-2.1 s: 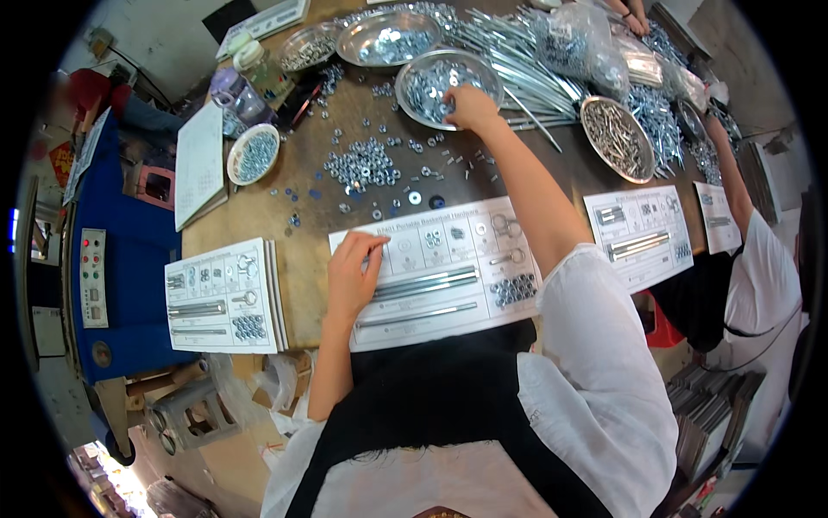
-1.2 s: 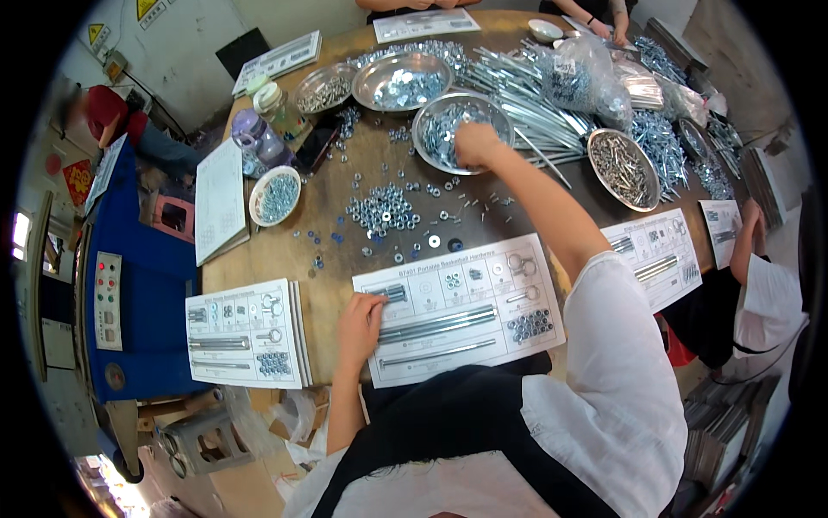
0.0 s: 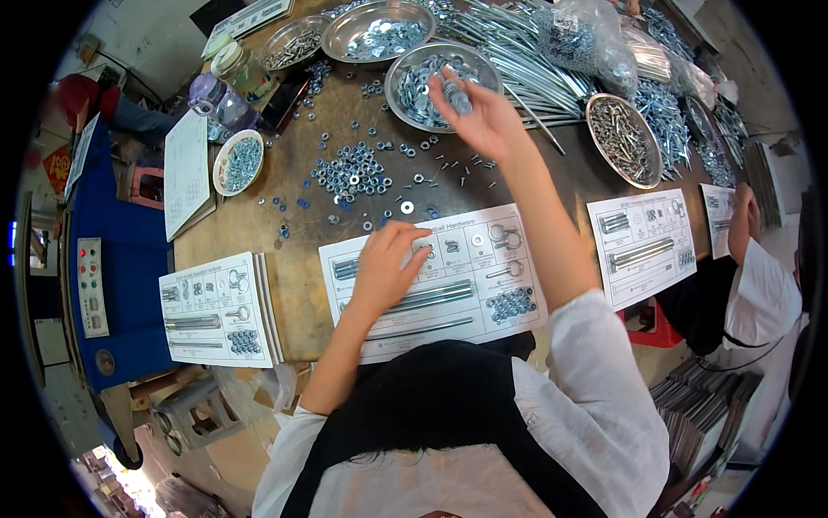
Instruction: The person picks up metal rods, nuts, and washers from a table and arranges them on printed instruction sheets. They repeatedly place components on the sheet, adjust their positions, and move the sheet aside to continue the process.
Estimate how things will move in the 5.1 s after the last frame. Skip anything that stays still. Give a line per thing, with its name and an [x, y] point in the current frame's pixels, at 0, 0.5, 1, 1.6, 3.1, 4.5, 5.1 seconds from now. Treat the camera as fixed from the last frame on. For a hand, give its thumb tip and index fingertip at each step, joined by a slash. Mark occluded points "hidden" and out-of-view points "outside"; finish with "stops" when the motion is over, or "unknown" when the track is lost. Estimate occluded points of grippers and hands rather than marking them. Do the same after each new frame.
handful of flat washers: [455, 97] [430, 237] [420, 259] [417, 250] [411, 267] [413, 337] [426, 321]
left hand: [427, 254]/[425, 236] [435, 259]/[432, 227] [425, 271]/[421, 249] [406, 271]/[402, 247] [413, 282]/[409, 263] [396, 256]/[390, 243] [409, 326]/[414, 311]
right hand: [466, 80]/[444, 72] [449, 212]/[409, 203] [435, 231]/[403, 223] [424, 226]/[403, 202] [413, 249]/[389, 241] [403, 358]/[396, 336] [411, 340]/[413, 315]

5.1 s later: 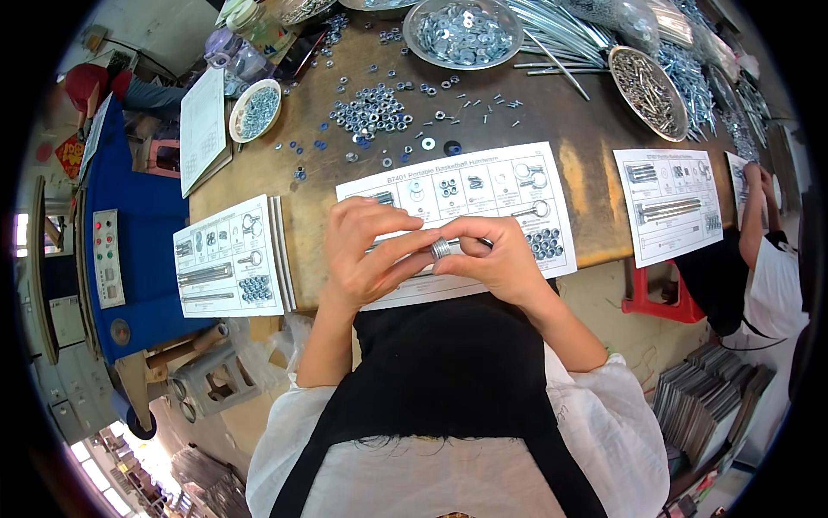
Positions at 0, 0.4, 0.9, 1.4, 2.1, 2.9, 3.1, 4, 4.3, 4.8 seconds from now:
printed hardware instruction sheet: [457, 224] [457, 224] [457, 224] [457, 224] [455, 223] [316, 227] [260, 247] [232, 264] [226, 257] [219, 266]
handful of flat washers: [445, 249] [433, 257] [421, 275] [480, 246] hidden hidden hidden hidden [384, 165] hidden
left hand: [426, 256]/[431, 232] [419, 264]/[421, 241] [419, 210]/[408, 196] [413, 221]/[412, 214] [365, 307]/[357, 285] [237, 312]/[228, 292] [195, 307]/[191, 290] [185, 307]/[182, 292] [178, 316]/[174, 308] [173, 217]/[172, 205]
right hand: [428, 270]/[431, 244] [420, 275]/[423, 255] [417, 302]/[406, 279] [468, 235]/[471, 261] [577, 189]/[566, 188] [432, 155]/[428, 164] [333, 189]/[335, 192] [277, 236]/[282, 242] [388, 158]/[370, 163] [692, 249]/[677, 255]

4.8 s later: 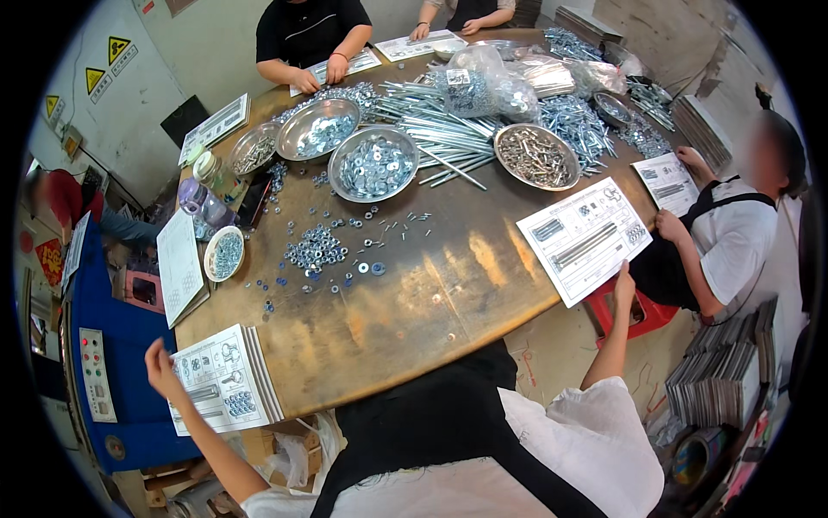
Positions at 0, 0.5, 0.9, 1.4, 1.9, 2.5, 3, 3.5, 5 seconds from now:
printed hardware instruction sheet: [586, 240] [564, 242] [512, 280] [436, 323] [398, 332] stops
long steel bolt: [453, 167] [453, 167] [453, 167] [453, 167] [453, 167] [441, 161] [378, 373] [387, 373] hidden
left hand: [160, 350]/[159, 339] [449, 321]/[456, 309] [440, 350]/[456, 358] [375, 395]/[391, 402] [342, 405]/[353, 417] [308, 403]/[315, 402] [310, 391]/[312, 388] [351, 398]/[346, 388] [373, 350]/[366, 336]
right hand: [624, 261]/[613, 274] [591, 262]/[585, 273] [531, 311]/[527, 323] [462, 350]/[470, 370] [419, 391]/[417, 398] [454, 177]/[467, 183] [419, 356]/[428, 344] [437, 356]/[435, 338] [371, 326]/[345, 322]

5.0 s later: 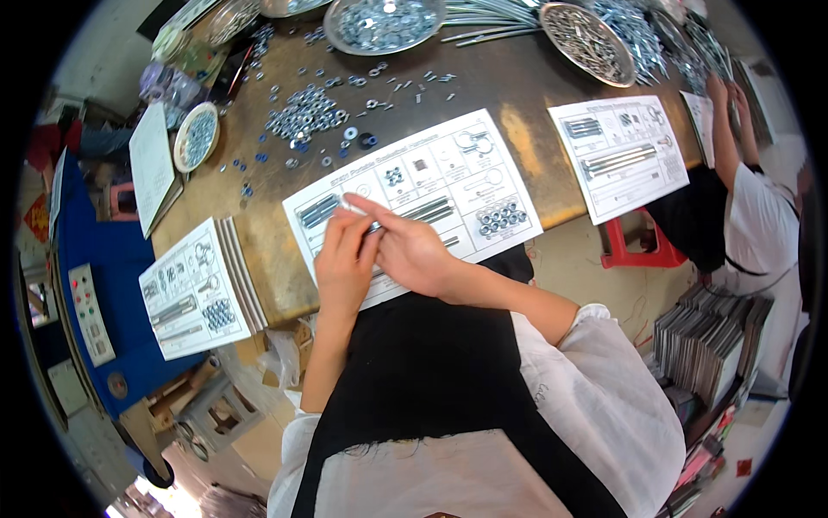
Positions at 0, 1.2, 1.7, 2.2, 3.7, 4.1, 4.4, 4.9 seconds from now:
handful of flat washers: [373, 227] [390, 263] [379, 267] [389, 229] [341, 199] [366, 204] [370, 198] [370, 198]
left hand: [377, 238]/[370, 220] [384, 270]/[377, 245] [360, 190]/[358, 177] [379, 247]/[377, 216] [345, 209]/[331, 192] [374, 208]/[359, 202] [370, 209]/[357, 204] [370, 198]/[366, 190]
right hand: [378, 207]/[345, 200] [395, 272]/[383, 253] [382, 284]/[366, 262] [389, 234]/[375, 219] [355, 190]/[339, 172] [435, 123]/[422, 109] [455, 144]/[442, 135] [436, 126]/[423, 113]

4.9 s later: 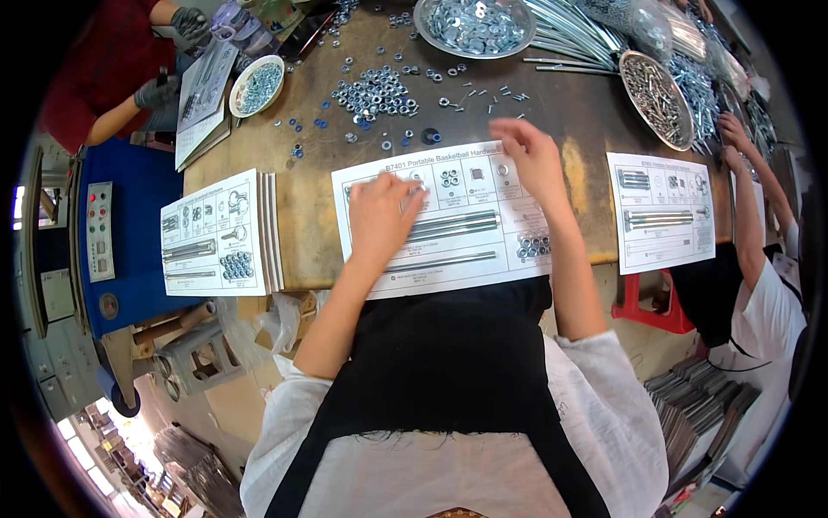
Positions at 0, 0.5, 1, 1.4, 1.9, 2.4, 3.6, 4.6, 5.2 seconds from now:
short steel pin: hidden hidden hidden hidden hidden hidden hidden [520, 157] [537, 196]
left hand: [420, 192]/[418, 183] [414, 116]/[406, 115] [478, 170]/[473, 165] [470, 173]/[465, 166] [455, 107]/[450, 100] [472, 185]/[476, 170] [447, 168]/[455, 152] [514, 165]/[509, 157] [520, 197]/[522, 192]
right hand: [501, 140]/[491, 124] [460, 110]/[460, 101] [511, 148]/[520, 138] [480, 172]/[483, 164] [495, 111]/[491, 109] [503, 180]/[506, 170] [645, 101]/[653, 103] [527, 159]/[519, 145] [541, 205]/[537, 192]

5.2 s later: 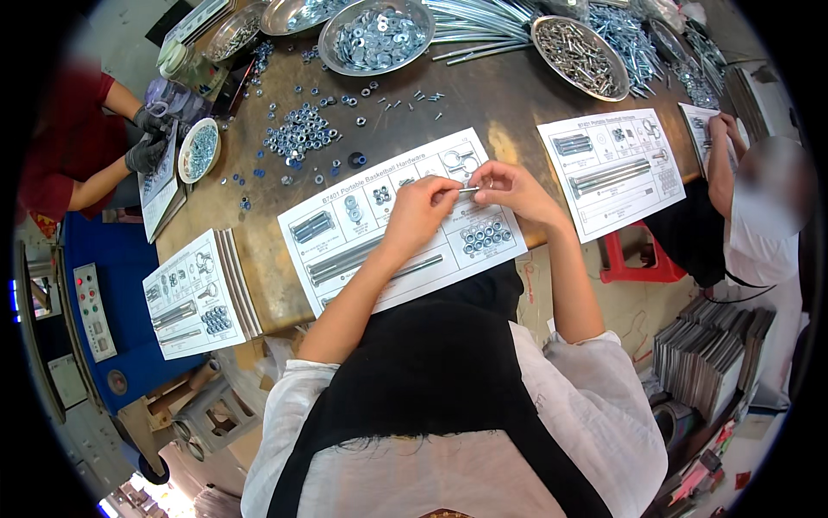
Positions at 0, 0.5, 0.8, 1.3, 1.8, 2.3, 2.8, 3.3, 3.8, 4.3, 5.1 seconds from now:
steel lock nut: hidden hidden hidden hidden [340, 135] [382, 124] [414, 124] [440, 135] [503, 193] [483, 215] [483, 222]
few steel lock nuts: hidden hidden hidden hidden [329, 157] [336, 160] [335, 164] [329, 162] [417, 181] [469, 221] [463, 232]
left hand: [454, 195]/[456, 189] [448, 203]/[448, 196] [323, 155]/[319, 152] [335, 149]/[325, 133] [335, 165]/[327, 150] [343, 165]/[343, 154] [340, 167]/[341, 157] [337, 164]/[336, 152] [415, 195]/[418, 177] [462, 223]/[467, 215] [302, 249]/[300, 246]
right hand: [477, 197]/[470, 185] [482, 190]/[481, 182] [428, 160]/[424, 153] [358, 129]/[359, 125] [348, 139]/[342, 130] [385, 127]/[385, 119] [413, 122]/[414, 115] [444, 143]/[443, 131] [506, 203]/[505, 188] [494, 213]/[489, 208] [514, 193]/[508, 176]

